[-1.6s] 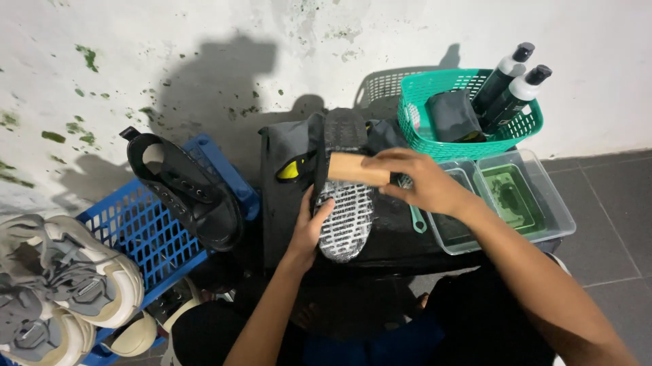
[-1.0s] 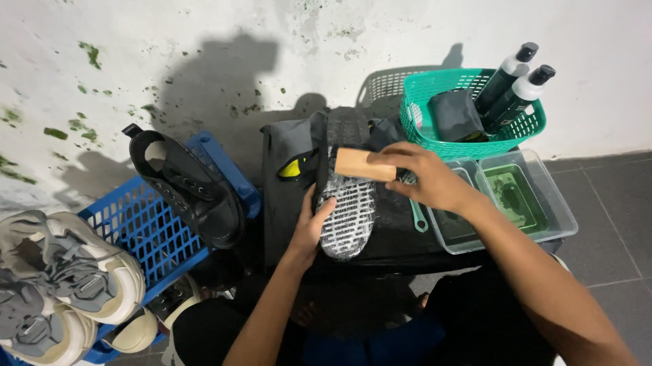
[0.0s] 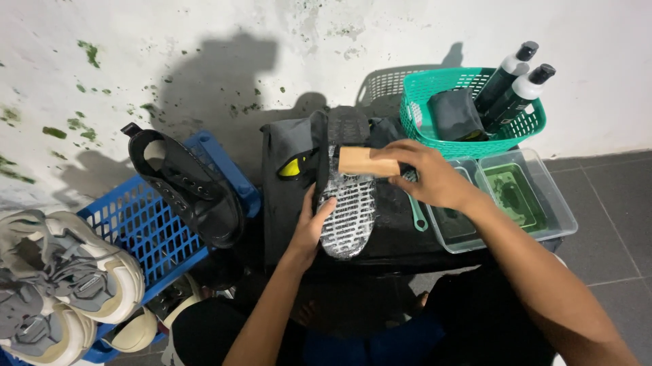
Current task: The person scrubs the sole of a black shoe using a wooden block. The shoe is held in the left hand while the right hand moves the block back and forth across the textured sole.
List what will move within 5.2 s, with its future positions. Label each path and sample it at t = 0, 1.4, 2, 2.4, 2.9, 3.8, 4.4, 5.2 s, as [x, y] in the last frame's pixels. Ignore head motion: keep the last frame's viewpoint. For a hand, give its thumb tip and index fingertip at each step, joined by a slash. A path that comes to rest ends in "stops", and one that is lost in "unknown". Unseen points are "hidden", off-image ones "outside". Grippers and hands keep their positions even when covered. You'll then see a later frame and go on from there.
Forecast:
wooden block brush: [369, 162] [372, 162] [377, 156] [375, 168] [372, 171] [368, 177] [355, 178] [348, 221]
left hand: [343, 198]/[320, 180] [349, 182]/[317, 153] [354, 192]/[322, 157] [352, 196]/[324, 156] [351, 198]/[323, 154] [336, 199]/[326, 159] [327, 198]/[325, 157] [323, 187]/[323, 158]
right hand: [393, 178]/[372, 154] [388, 181]/[371, 149] [399, 176]/[379, 145] [398, 187]/[375, 156] [392, 188]/[370, 158] [387, 191]/[366, 162] [374, 194]/[354, 167] [373, 220]/[341, 204]

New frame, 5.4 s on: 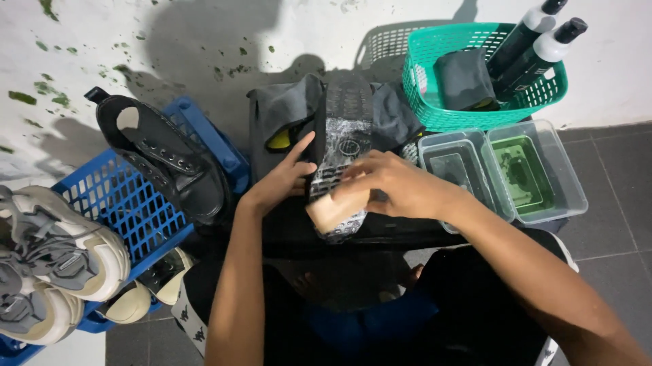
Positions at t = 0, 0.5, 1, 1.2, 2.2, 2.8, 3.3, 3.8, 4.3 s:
wooden block brush: [338, 207] [351, 186] [356, 176] [346, 196] [353, 227] [367, 222] [347, 213] [373, 209] [373, 194]
left hand: [316, 167]/[312, 133] [325, 174]/[314, 135] [325, 175]/[315, 135] [324, 175]/[314, 136] [322, 176]/[313, 136] [321, 177]/[312, 137] [327, 175]/[316, 136] [325, 176]/[315, 135] [322, 175]/[312, 136]
right hand: [369, 204]/[331, 191] [383, 184]/[352, 170] [387, 176]/[362, 159] [375, 194]/[349, 182] [378, 209]/[333, 213] [388, 201]/[343, 210] [379, 199]/[339, 198] [392, 196]/[356, 194] [396, 182]/[365, 177]

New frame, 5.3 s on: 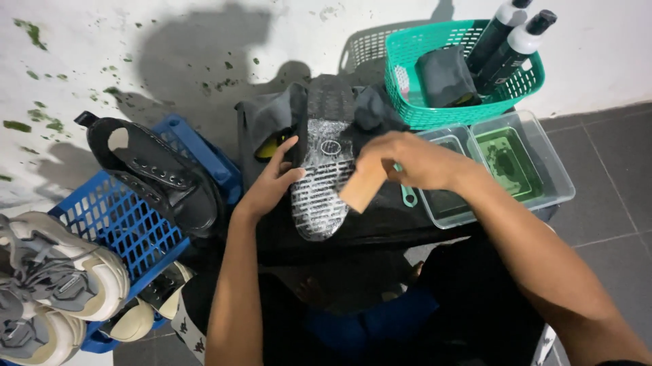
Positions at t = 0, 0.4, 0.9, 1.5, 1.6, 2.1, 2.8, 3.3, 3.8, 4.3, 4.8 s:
wooden block brush: [364, 185] [360, 176] [343, 204] [352, 190] [357, 175] [363, 168] [348, 144] [351, 126] [356, 138] [349, 169] [345, 175]
left hand: [306, 169]/[299, 139] [306, 169]/[299, 140] [308, 170]/[302, 139] [308, 168]/[301, 137] [308, 167]/[300, 139] [317, 168]/[303, 136] [325, 175]/[299, 137] [323, 172]/[294, 146] [309, 169]/[306, 162] [305, 167]/[301, 160] [310, 170]/[301, 160]
right hand: [387, 174]/[357, 164] [384, 165]/[354, 156] [370, 189]/[330, 190] [380, 178]/[341, 173] [383, 167]/[349, 152] [389, 165]/[364, 150] [362, 165]/[363, 147] [371, 151]/[366, 121] [384, 158]/[362, 126] [377, 163]/[347, 148] [372, 169]/[343, 161]

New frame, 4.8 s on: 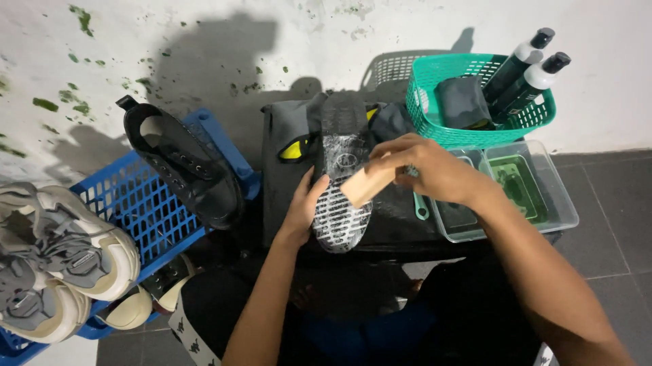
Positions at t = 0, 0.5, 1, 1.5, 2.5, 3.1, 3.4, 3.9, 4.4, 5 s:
wooden block brush: [368, 182] [366, 151] [364, 163] [366, 156] [363, 155] [367, 158] [360, 153] [351, 163] [358, 166] [355, 191]
left hand: [335, 174]/[322, 165] [334, 177]/[321, 166] [338, 176]/[322, 164] [337, 178]/[321, 166] [330, 175]/[319, 167] [318, 168]/[320, 165] [315, 164]/[316, 164] [338, 173]/[331, 159] [333, 218]/[318, 157] [329, 222]/[317, 158]
right hand: [394, 178]/[368, 168] [383, 170]/[371, 152] [387, 178]/[367, 156] [387, 173]/[367, 151] [379, 177]/[372, 158] [385, 181]/[372, 158] [376, 179]/[372, 152] [372, 185]/[364, 172] [379, 189]/[372, 177] [382, 200]/[373, 194]

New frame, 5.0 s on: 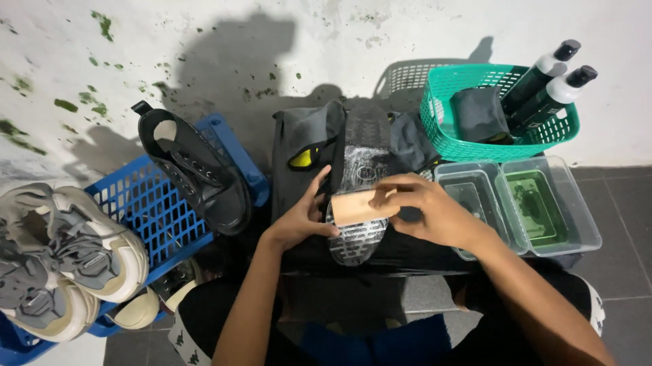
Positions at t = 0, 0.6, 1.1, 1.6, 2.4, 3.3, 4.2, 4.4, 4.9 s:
wooden block brush: [365, 206] [374, 171] [380, 181] [387, 168] [373, 183] [384, 175] [386, 179] [389, 162] [384, 172]
left hand: [337, 235]/[327, 167] [354, 221]/[331, 167] stops
right hand: [393, 217]/[383, 211] [393, 195]/[388, 180] [404, 200]/[394, 185] [409, 189]/[396, 173] [401, 200]/[382, 188] [410, 191]/[387, 172] [412, 190]/[387, 168] [415, 182]/[394, 160] [409, 184]/[387, 168]

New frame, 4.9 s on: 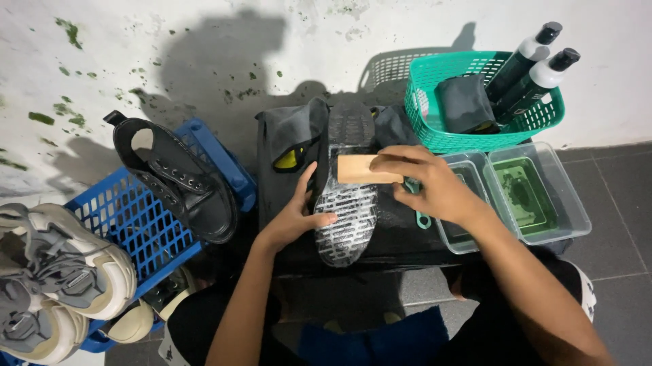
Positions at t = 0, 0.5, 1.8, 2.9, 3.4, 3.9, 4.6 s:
wooden block brush: [370, 169] [377, 156] [364, 165] [358, 148] [363, 156] [364, 147] [361, 154]
right hand: [396, 180]/[372, 164] [403, 172]/[381, 156] [388, 182]/[372, 163] [376, 166]/[366, 155] [385, 177]/[375, 166] [383, 167]/[373, 158] [383, 172]/[374, 169]

